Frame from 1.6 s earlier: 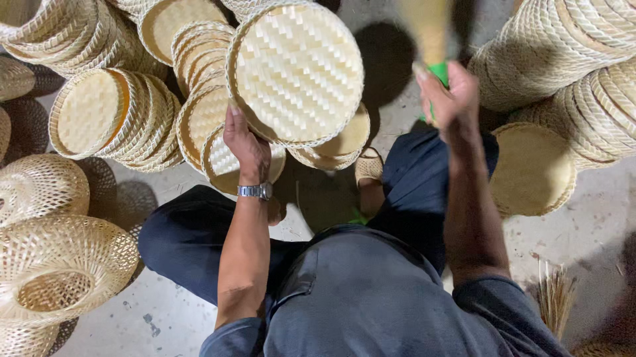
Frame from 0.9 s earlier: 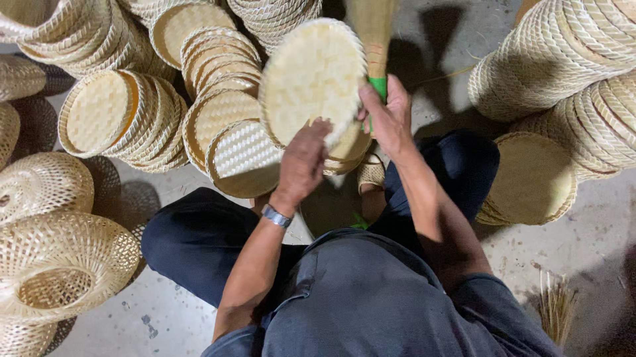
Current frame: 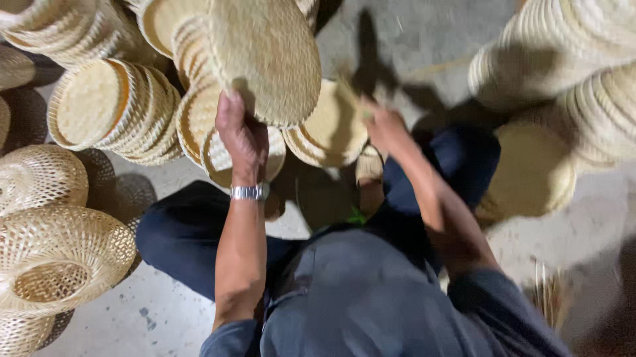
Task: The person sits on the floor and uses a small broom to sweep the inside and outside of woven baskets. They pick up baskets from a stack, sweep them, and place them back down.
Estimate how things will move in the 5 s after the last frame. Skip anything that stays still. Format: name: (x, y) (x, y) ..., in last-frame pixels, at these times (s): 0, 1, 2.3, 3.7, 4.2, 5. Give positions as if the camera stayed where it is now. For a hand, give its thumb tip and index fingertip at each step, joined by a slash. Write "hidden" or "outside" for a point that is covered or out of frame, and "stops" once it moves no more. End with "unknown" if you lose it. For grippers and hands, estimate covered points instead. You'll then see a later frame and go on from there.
small straw broom with green handle: (350, 97) (405, 33) outside (477, 72) (314, 51) (394, 14)
round woven bamboo tray: (264, 58) (315, 62) (579, 189) (539, 155) stops
round woven bamboo tray: (330, 119) (330, 119) (347, 130) (323, 74) (308, 72) (307, 68)
left hand: (235, 98)/(238, 85) (298, 132)/(303, 127) (309, 142)/(296, 141) (268, 99)/(261, 83) (267, 105)/(253, 76) (250, 102)/(240, 87)
right hand: (354, 115)/(346, 90) (376, 79)/(381, 88) (563, 224)/(558, 232) (486, 123)/(493, 110) (352, 85)/(333, 63) (372, 68)/(381, 63)

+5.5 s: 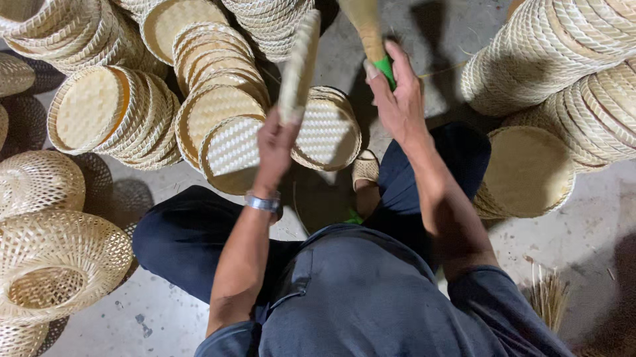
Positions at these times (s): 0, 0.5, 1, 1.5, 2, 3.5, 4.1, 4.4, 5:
small straw broom with green handle: (366, 28) (266, 60) (317, 69) (391, 42) (419, 34) (616, 244) (595, 234) outside (325, 107)
round woven bamboo tray: (298, 67) (288, 106) (288, 78) (243, 61) (296, 81) (548, 190) (535, 180) (537, 170) (537, 170)
round woven bamboo tray: (323, 132) (323, 132) (323, 132) (323, 132) (323, 132) (326, 143) (329, 125) (331, 92) (307, 73)
left hand: (297, 121)/(297, 109) (266, 104)/(268, 89) (257, 105)/(259, 92) (201, 99)/(202, 81) (306, 140)/(322, 115) (300, 161)/(292, 164) (301, 158)/(295, 160) (295, 134)/(288, 135) (273, 102)/(255, 81)
right hand: (368, 73)/(376, 49) (331, 129)/(319, 110) (346, 118)/(341, 112) (394, 101)/(391, 93) (382, 86)/(389, 92) (540, 236)/(535, 238) (526, 227)/(521, 230) (565, 190)/(562, 199) (354, 137)/(347, 140)

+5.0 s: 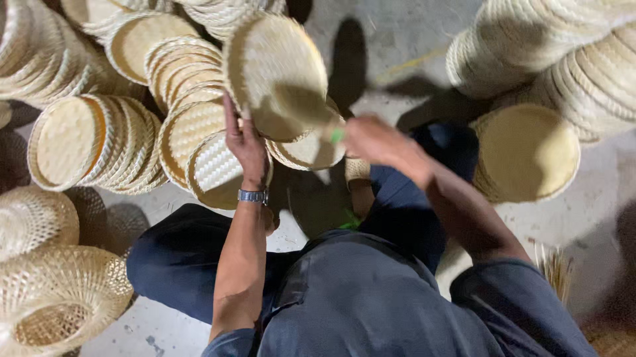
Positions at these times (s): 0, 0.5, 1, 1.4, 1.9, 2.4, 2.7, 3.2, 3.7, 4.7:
small straw broom with green handle: (300, 109) (245, 91) (362, 16) (326, 15) (237, 108) (366, 29) (352, 33) (386, 3) outside (321, 8)
round woven bamboo tray: (275, 77) (274, 81) (290, 99) (268, 89) (248, 88) (213, 84) (219, 81) (241, 82) (257, 95) (274, 104)
left hand: (247, 111)/(225, 91) (243, 119)/(223, 101) (251, 122)/(225, 107) (279, 127)/(276, 113) (238, 120)/(240, 106) (192, 122)/(194, 107) (202, 123)/(199, 112) (211, 135)/(209, 124) (232, 151)/(224, 127) (266, 167)/(259, 151)
right hand: (332, 137)/(327, 140) (308, 121)/(296, 105) (349, 76)/(364, 75) (345, 68)/(352, 47) (299, 156)/(290, 135) (335, 105)/(339, 82) (349, 104)/(362, 79) (339, 62)/(348, 43) (317, 51)/(329, 34) (327, 62)/(321, 48)

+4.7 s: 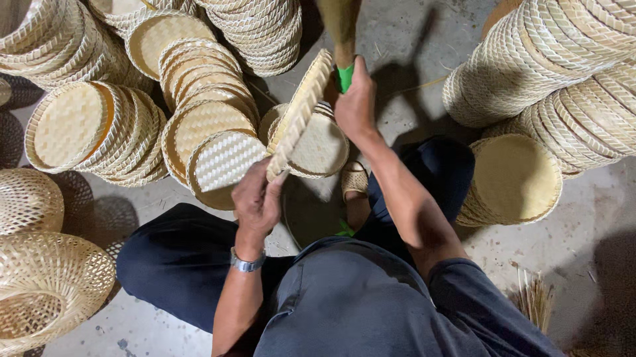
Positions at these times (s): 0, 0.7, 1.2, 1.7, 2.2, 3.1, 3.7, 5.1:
small straw broom with green handle: (342, 30) (389, 24) (367, 45) (336, 49) (389, 51) (617, 263) (591, 250) (303, 78)
round woven bamboo tray: (301, 114) (255, 112) (255, 102) (276, 91) (312, 76) (539, 210) (523, 205) (531, 184)
round woven bamboo tray: (314, 143) (314, 143) (314, 143) (314, 143) (314, 143) (325, 168) (327, 169) (306, 101)
left hand: (279, 173)/(273, 157) (200, 164)/(197, 143) (226, 144)/(225, 133) (302, 168)/(311, 142) (303, 165)/(320, 144) (289, 182)/(269, 186) (280, 185)/(272, 186) (258, 131)/(250, 112)
right hand: (341, 80)/(339, 66) (361, 75)/(370, 64) (337, 91)/(339, 84) (330, 93)/(341, 96) (372, 79)/(379, 80) (542, 255)/(540, 262) (524, 249)/(518, 254) (347, 115)/(337, 95)

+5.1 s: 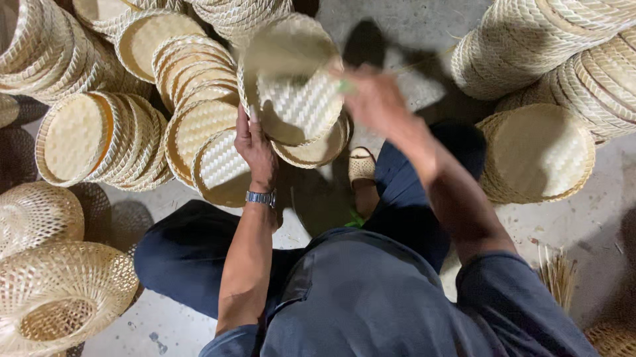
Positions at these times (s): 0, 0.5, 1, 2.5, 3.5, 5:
small straw broom with green handle: (293, 60) (417, 9) (379, 27) (395, 46) outside outside
round woven bamboo tray: (291, 79) (290, 85) (287, 82) (277, 75) (620, 138) (547, 147)
round woven bamboo tray: (231, 168) (231, 168) (231, 168) (231, 168) (242, 169) (281, 103)
left hand: (254, 117)/(245, 99) (235, 124)/(229, 106) (228, 122)/(223, 106) (288, 122)/(282, 104) (218, 150)/(211, 145) (227, 136)/(216, 131)
right hand: (341, 95)/(330, 75) (386, 44)/(406, 23) (361, 79)/(375, 73) (353, 100)/(360, 97) outside (570, 182)/(586, 186)

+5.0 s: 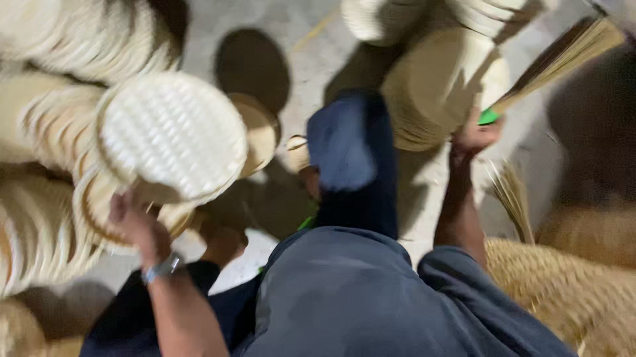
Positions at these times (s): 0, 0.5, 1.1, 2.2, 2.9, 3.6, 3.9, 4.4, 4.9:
small straw broom with green handle: (552, 67) (166, 75) (201, 15) (126, 125) (224, 20) (540, 65) (620, 100) (563, 107) (595, 99)
round woven bamboo tray: (172, 137) (145, 111) (142, 115) (134, 138) (176, 112) (457, 13) (521, 72) (475, 85) (469, 81)
round woven bamboo tray: (248, 134) (248, 134) (248, 134) (248, 134) (242, 137) (238, 140) (239, 152) (243, 155) (223, 144)
left hand: (130, 196)/(116, 195) (102, 164)/(86, 148) (89, 183)/(76, 168) (105, 176)/(105, 171) (230, 176)/(221, 155) (219, 176)/(212, 174) (220, 176)/(215, 178) (218, 177)/(221, 182) (205, 181)/(212, 177)
right hand: (480, 103)/(496, 99) (234, 115)/(216, 108) (216, 75)/(229, 68) (166, 149)/(161, 132) (227, 90)/(240, 95) (531, 38)/(541, 45) (527, 124)/(528, 134) (487, 129)/(490, 129) (502, 117)/(500, 122)

